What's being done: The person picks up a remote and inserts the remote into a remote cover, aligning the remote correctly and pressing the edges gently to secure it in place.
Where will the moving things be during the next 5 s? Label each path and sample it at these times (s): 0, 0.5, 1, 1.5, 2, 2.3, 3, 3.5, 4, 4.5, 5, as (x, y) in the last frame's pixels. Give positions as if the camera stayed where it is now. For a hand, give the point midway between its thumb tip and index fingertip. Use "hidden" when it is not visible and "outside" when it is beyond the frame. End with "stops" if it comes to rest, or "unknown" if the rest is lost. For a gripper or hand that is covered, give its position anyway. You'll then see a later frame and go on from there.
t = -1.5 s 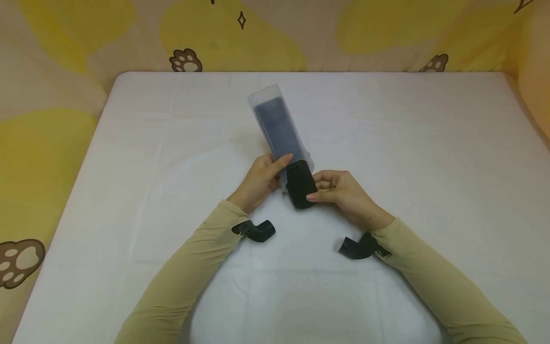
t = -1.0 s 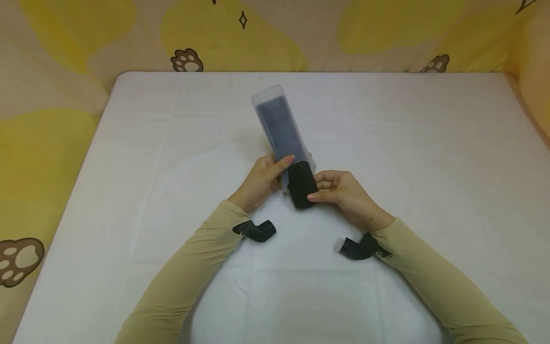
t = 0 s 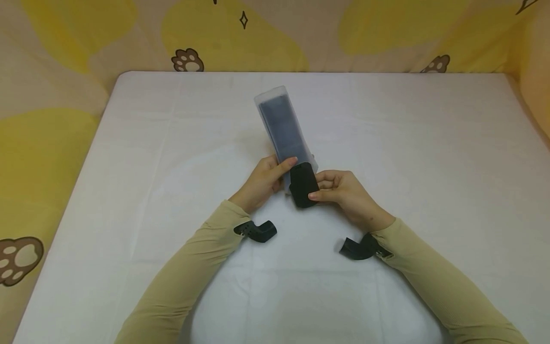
translucent silicone remote cover: (286, 140) (286, 140) (287, 141) (288, 141) (288, 142) (288, 142) (288, 142) (285, 147) (290, 152) (287, 149) (281, 147)

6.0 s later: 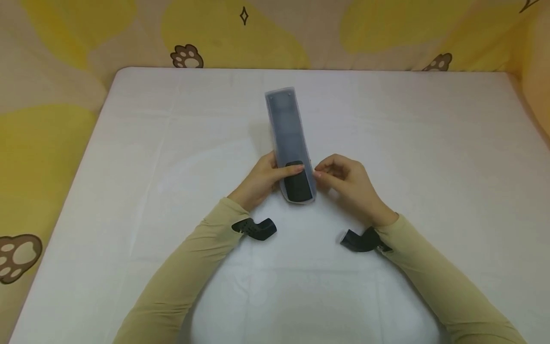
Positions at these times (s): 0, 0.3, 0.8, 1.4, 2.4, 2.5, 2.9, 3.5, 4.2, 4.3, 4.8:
black remote control: (290, 146) (294, 149) (298, 151) (315, 138) (320, 133) (320, 133) (323, 132) (324, 133) (326, 129) stops
translucent silicone remote cover: (290, 146) (294, 149) (298, 151) (315, 138) (320, 134) (320, 133) (323, 132) (323, 134) (326, 129) stops
left hand: (299, 159) (301, 164) (302, 166) (293, 174) (295, 175) (294, 174) (296, 177) (295, 182) stops
right hand: (314, 174) (310, 154) (299, 150) (317, 137) (322, 132) (322, 132) (324, 129) stops

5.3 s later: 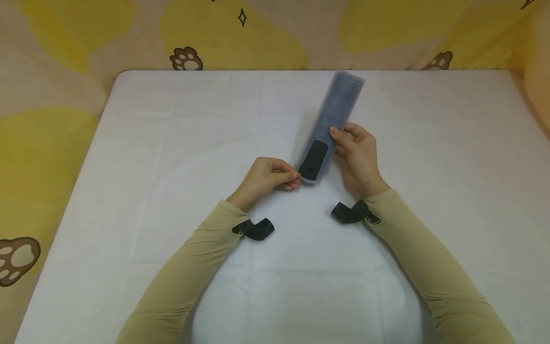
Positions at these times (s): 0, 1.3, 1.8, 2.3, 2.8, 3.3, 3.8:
black remote control: (329, 128) (309, 144) (304, 145) (297, 148) (297, 149) (300, 147) hidden
translucent silicone remote cover: (329, 128) (309, 144) (304, 145) (297, 148) (297, 149) (300, 147) hidden
left hand: (295, 178) (292, 159) (291, 157) (295, 159) (295, 158) (291, 154) unknown
right hand: (328, 128) (310, 141) (311, 140) (303, 147) stops

